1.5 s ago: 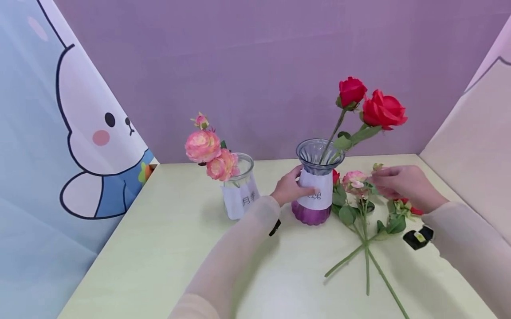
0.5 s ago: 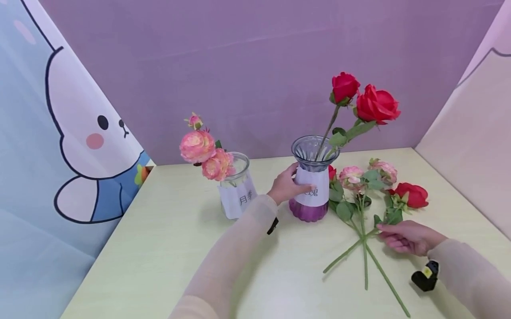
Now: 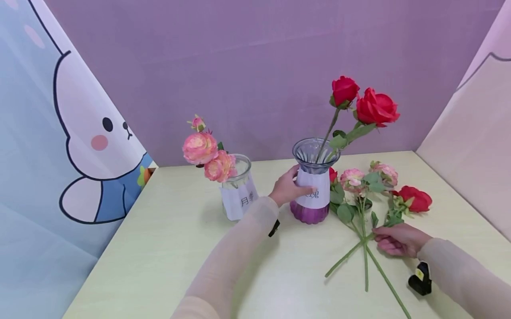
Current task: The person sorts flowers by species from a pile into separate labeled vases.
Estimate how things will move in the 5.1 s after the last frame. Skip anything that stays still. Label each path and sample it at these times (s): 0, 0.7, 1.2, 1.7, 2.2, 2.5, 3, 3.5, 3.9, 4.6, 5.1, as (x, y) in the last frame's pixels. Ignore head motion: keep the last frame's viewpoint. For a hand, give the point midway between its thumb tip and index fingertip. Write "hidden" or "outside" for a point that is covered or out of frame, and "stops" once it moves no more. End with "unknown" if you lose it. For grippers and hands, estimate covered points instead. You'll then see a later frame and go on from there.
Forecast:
red rose with leafy stem: (392, 220) (397, 206) (403, 190) (424, 173) (448, 154) (457, 149) (469, 129) (445, 121) (422, 119) (390, 111) (371, 112)
right hand: (372, 236) (380, 222) (392, 196) (408, 177) (433, 155) (446, 148) (457, 126) (422, 120) (389, 124) (348, 135) (335, 140)

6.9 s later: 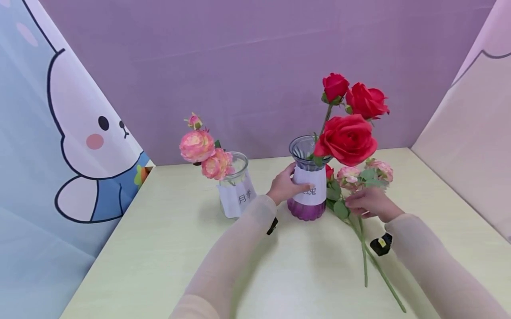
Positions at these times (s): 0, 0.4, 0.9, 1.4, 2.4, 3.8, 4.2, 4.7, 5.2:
red rose with leafy stem: (348, 218) (348, 218) (347, 218) (350, 217) (356, 226) (380, 188) (400, 181) (425, 180) (446, 164)
right hand: (345, 205) (350, 223) (347, 227) (351, 223) (360, 231) (371, 195) (392, 183) (408, 183) (432, 168)

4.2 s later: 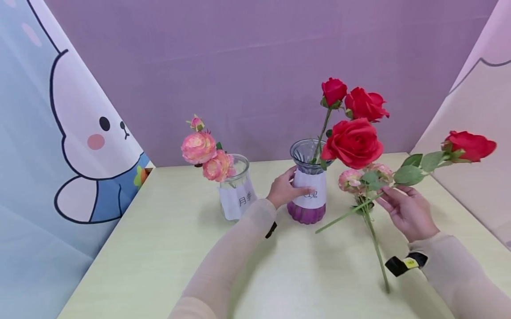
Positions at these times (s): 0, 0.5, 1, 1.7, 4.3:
red rose with leafy stem: (398, 183) (423, 183) (441, 168) (459, 135) hidden
right hand: (389, 186) (405, 185) (428, 171) (446, 135) unknown

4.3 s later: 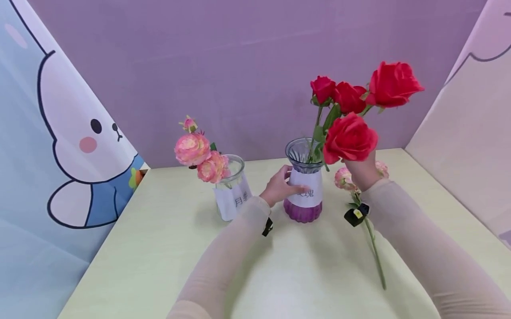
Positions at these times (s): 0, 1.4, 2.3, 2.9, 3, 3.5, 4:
left hand: (301, 177) (268, 187) (196, 194) (199, 191) (198, 189) (210, 186) (219, 185)

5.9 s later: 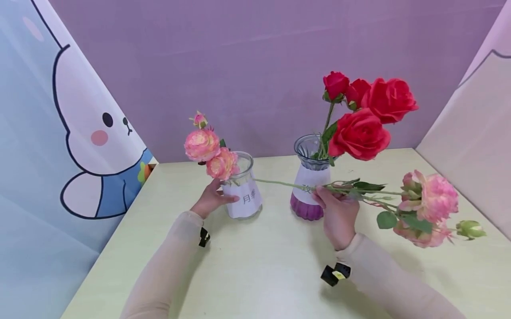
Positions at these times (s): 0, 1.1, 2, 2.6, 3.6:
pink rose spray with bud: (371, 195) (342, 173) (301, 134) (264, 93) (257, 95)
right hand: (320, 186) (280, 166) (245, 146) (234, 133) (242, 129)

